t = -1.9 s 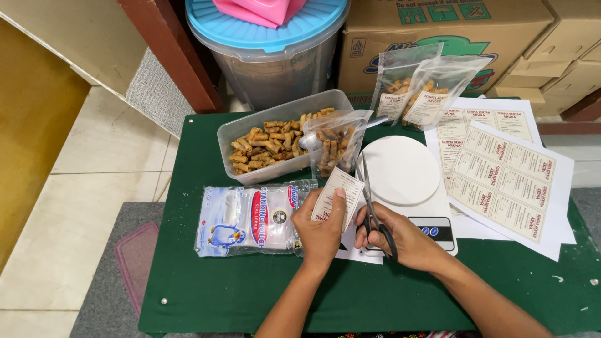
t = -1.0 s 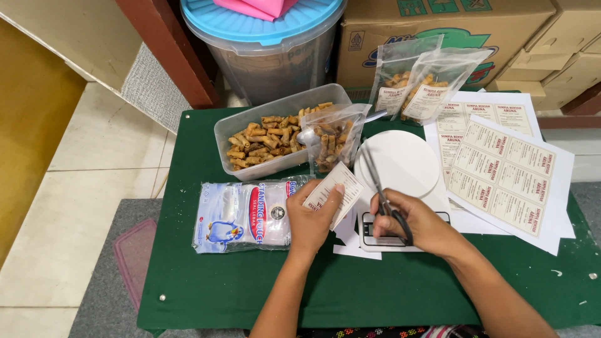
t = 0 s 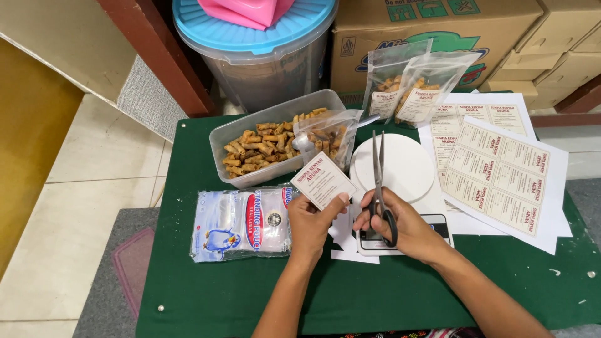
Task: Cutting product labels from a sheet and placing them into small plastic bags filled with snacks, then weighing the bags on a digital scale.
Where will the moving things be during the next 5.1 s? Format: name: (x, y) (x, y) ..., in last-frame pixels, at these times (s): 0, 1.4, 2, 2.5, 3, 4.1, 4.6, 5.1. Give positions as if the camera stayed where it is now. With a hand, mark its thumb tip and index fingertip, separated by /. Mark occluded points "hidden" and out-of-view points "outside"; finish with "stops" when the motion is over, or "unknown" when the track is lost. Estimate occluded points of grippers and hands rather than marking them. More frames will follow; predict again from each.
cut-out product label: (323, 183) (321, 195) (323, 196) (324, 197) (322, 197) (354, 217) (335, 210) (333, 210)
black-handled scissors: (378, 191) (362, 210) (362, 211) (362, 210) (363, 211) (407, 179) (376, 202) (367, 214)
left hand: (349, 197)/(340, 193) (345, 199)/(335, 194) (346, 199)/(339, 195) (348, 199)/(341, 196) (344, 197)/(336, 194) (365, 214)/(364, 205) (345, 194)/(343, 197) (337, 195)/(335, 197)
right hand: (366, 218)/(360, 206) (355, 241)/(348, 229) (356, 240)/(347, 228) (356, 240)/(350, 228) (355, 242)/(351, 230) (375, 206)/(386, 190) (377, 230)/(361, 223) (364, 242)/(359, 240)

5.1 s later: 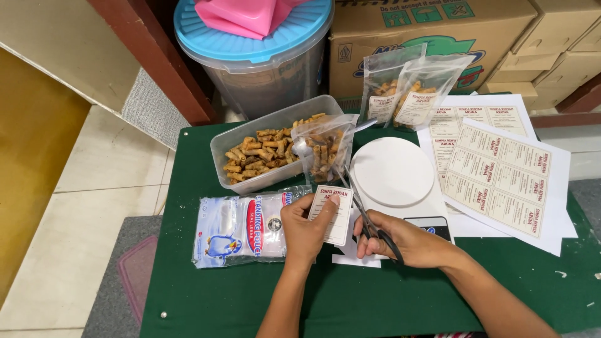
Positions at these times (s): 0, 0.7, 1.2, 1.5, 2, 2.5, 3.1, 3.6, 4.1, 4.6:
cut-out product label: (332, 214) (333, 215) (333, 214) (333, 215) (346, 225) (348, 228) (341, 201) (324, 197) stops
black-handled scissors: (364, 218) (364, 215) (364, 214) (366, 214) (387, 187) (402, 183) (398, 185) (365, 213) stops
left hand: (335, 199)/(333, 201) (335, 202)/(334, 202) (334, 200)/(334, 202) (333, 200)/(333, 202) (352, 227)/(355, 218) (355, 218)/(347, 201) (357, 204)/(353, 214) (336, 199)/(334, 209) (339, 199)/(338, 214) (338, 199)/(339, 213)
right hand: (362, 245)/(358, 243) (359, 241)/(356, 241) (358, 241)/(355, 239) (358, 242)/(354, 238) (367, 224)/(369, 204) (371, 213)/(381, 195) (369, 207)/(377, 197) (364, 241)/(347, 232) stops

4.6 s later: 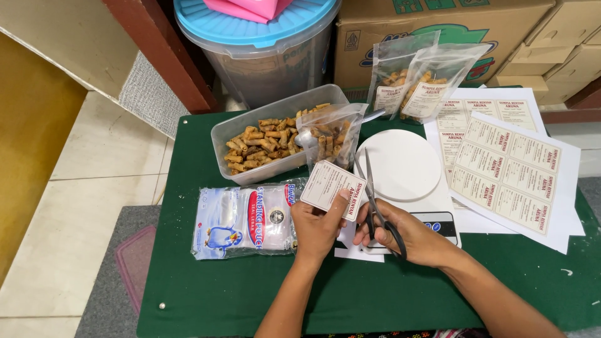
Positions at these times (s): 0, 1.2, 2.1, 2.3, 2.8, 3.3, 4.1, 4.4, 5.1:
cut-out product label: (332, 191) (337, 189) (344, 198) (364, 194) (518, 195) (549, 201) (498, 177) (418, 168) (396, 164)
black-handled scissors: (372, 204) (377, 204) (369, 212) (383, 207) (509, 180) (537, 179) (529, 181) stops
left hand: (344, 192)/(345, 206) (354, 192)/(349, 190) (361, 201)/(354, 183) (375, 197)/(372, 189) (515, 203)/(497, 208) (546, 209)/(521, 189) (508, 186)/(489, 181) (375, 154)/(379, 152) (313, 129)/(320, 134)
right hand: (370, 234)/(352, 225) (367, 238)/(361, 204) (402, 214)/(380, 217) (401, 229)/(394, 210) (532, 198)/(515, 203) (571, 194)/(554, 187) (497, 192)/(494, 181) (438, 172)/(433, 166) (412, 157)/(405, 152)

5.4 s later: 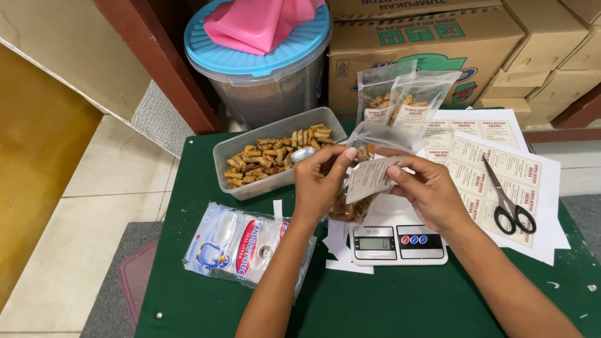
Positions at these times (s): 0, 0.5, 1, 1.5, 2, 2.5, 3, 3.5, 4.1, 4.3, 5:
cut-out product label: (373, 178) (421, 146) (394, 170) (440, 147) (413, 147) stops
clear bag of snacks: (364, 174) (386, 170) (368, 188) (379, 197) (381, 206) (380, 208) (402, 188) (401, 187) (398, 185) (397, 185) (387, 191)
left hand: (353, 149)/(353, 149) (348, 187)/(347, 179) (312, 191)/(338, 179) (326, 190)/(329, 187) (325, 190)/(323, 193) (328, 190)/(325, 195) (351, 199)/(356, 199) (355, 208)/(354, 200) (330, 189)/(349, 197) (351, 202)/(349, 193) (343, 198)/(331, 201)
right hand: (389, 168)/(381, 164) (439, 157)/(432, 160) (415, 176)/(411, 177) (457, 157)/(448, 153) (442, 197)/(428, 176) (437, 209)/(424, 181) (438, 174)/(433, 169) (439, 168)/(432, 162) (434, 168)/(430, 165) (433, 172)/(428, 171) (421, 175)/(415, 170)

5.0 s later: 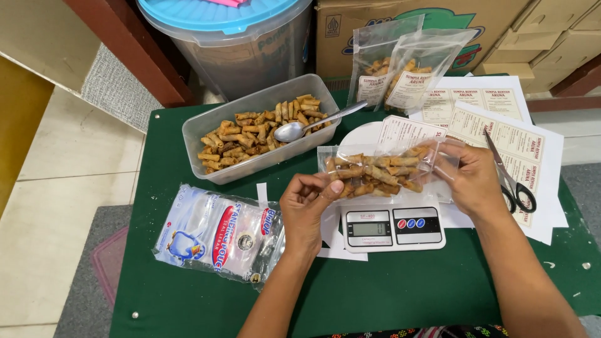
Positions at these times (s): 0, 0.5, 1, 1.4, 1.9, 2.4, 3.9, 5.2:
cut-out product label: (410, 133) (410, 133) (410, 133) (410, 133) (410, 133) (410, 133) (446, 151) (445, 172)
clear bag of snacks: (385, 172) (387, 187) (384, 191) (386, 188) (384, 189) (382, 187) (368, 173) (364, 176)
left hand: (338, 185)/(324, 187) (387, 225)/(321, 144) (346, 201)/(350, 171) (374, 212)/(380, 178) (382, 206)/(376, 178) (381, 206)/(374, 180) (362, 192)/(356, 168) (370, 189)/(365, 172)
right hand: (426, 155)/(419, 149) (412, 177)/(414, 164) (418, 199)/(411, 172) (407, 186)/(401, 168) (410, 175)/(410, 162) (414, 173)/(415, 161) (453, 157)/(455, 144) (435, 171)/(440, 166)

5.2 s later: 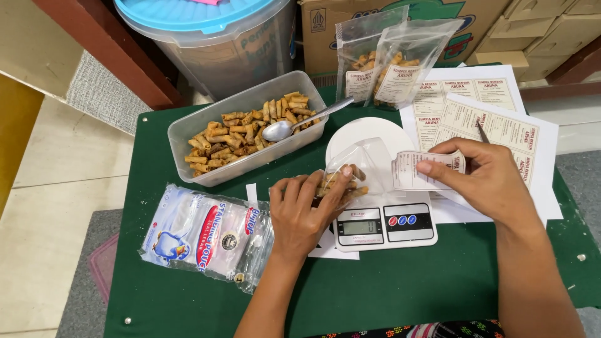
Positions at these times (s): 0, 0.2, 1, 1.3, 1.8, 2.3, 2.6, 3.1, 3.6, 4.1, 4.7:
cut-out product label: (429, 171) (428, 168) (401, 187) (401, 175) (403, 184) (400, 182) (399, 182) (391, 184) (389, 183) (391, 179) (385, 183)
clear bag of snacks: (349, 177) (352, 176) (350, 183) (357, 182) (359, 189) (348, 188) stops
left hand: (357, 189)/(349, 173) (359, 192)/(348, 173) (357, 192)/(353, 176) (361, 192)/(356, 180) (356, 196)/(359, 177) (360, 213)/(306, 158) (325, 201)/(304, 161) (329, 209)/(293, 154) (321, 189)/(302, 163) stops
right hand: (423, 168)/(429, 163) (412, 167)/(428, 154) (410, 180)/(390, 170) (414, 170)/(398, 157) (401, 194)/(387, 172) (398, 186)/(384, 168) (401, 184)/(384, 164) (401, 176)/(377, 163) (395, 177)/(376, 157) (408, 162)/(391, 157) (399, 172)/(387, 159)

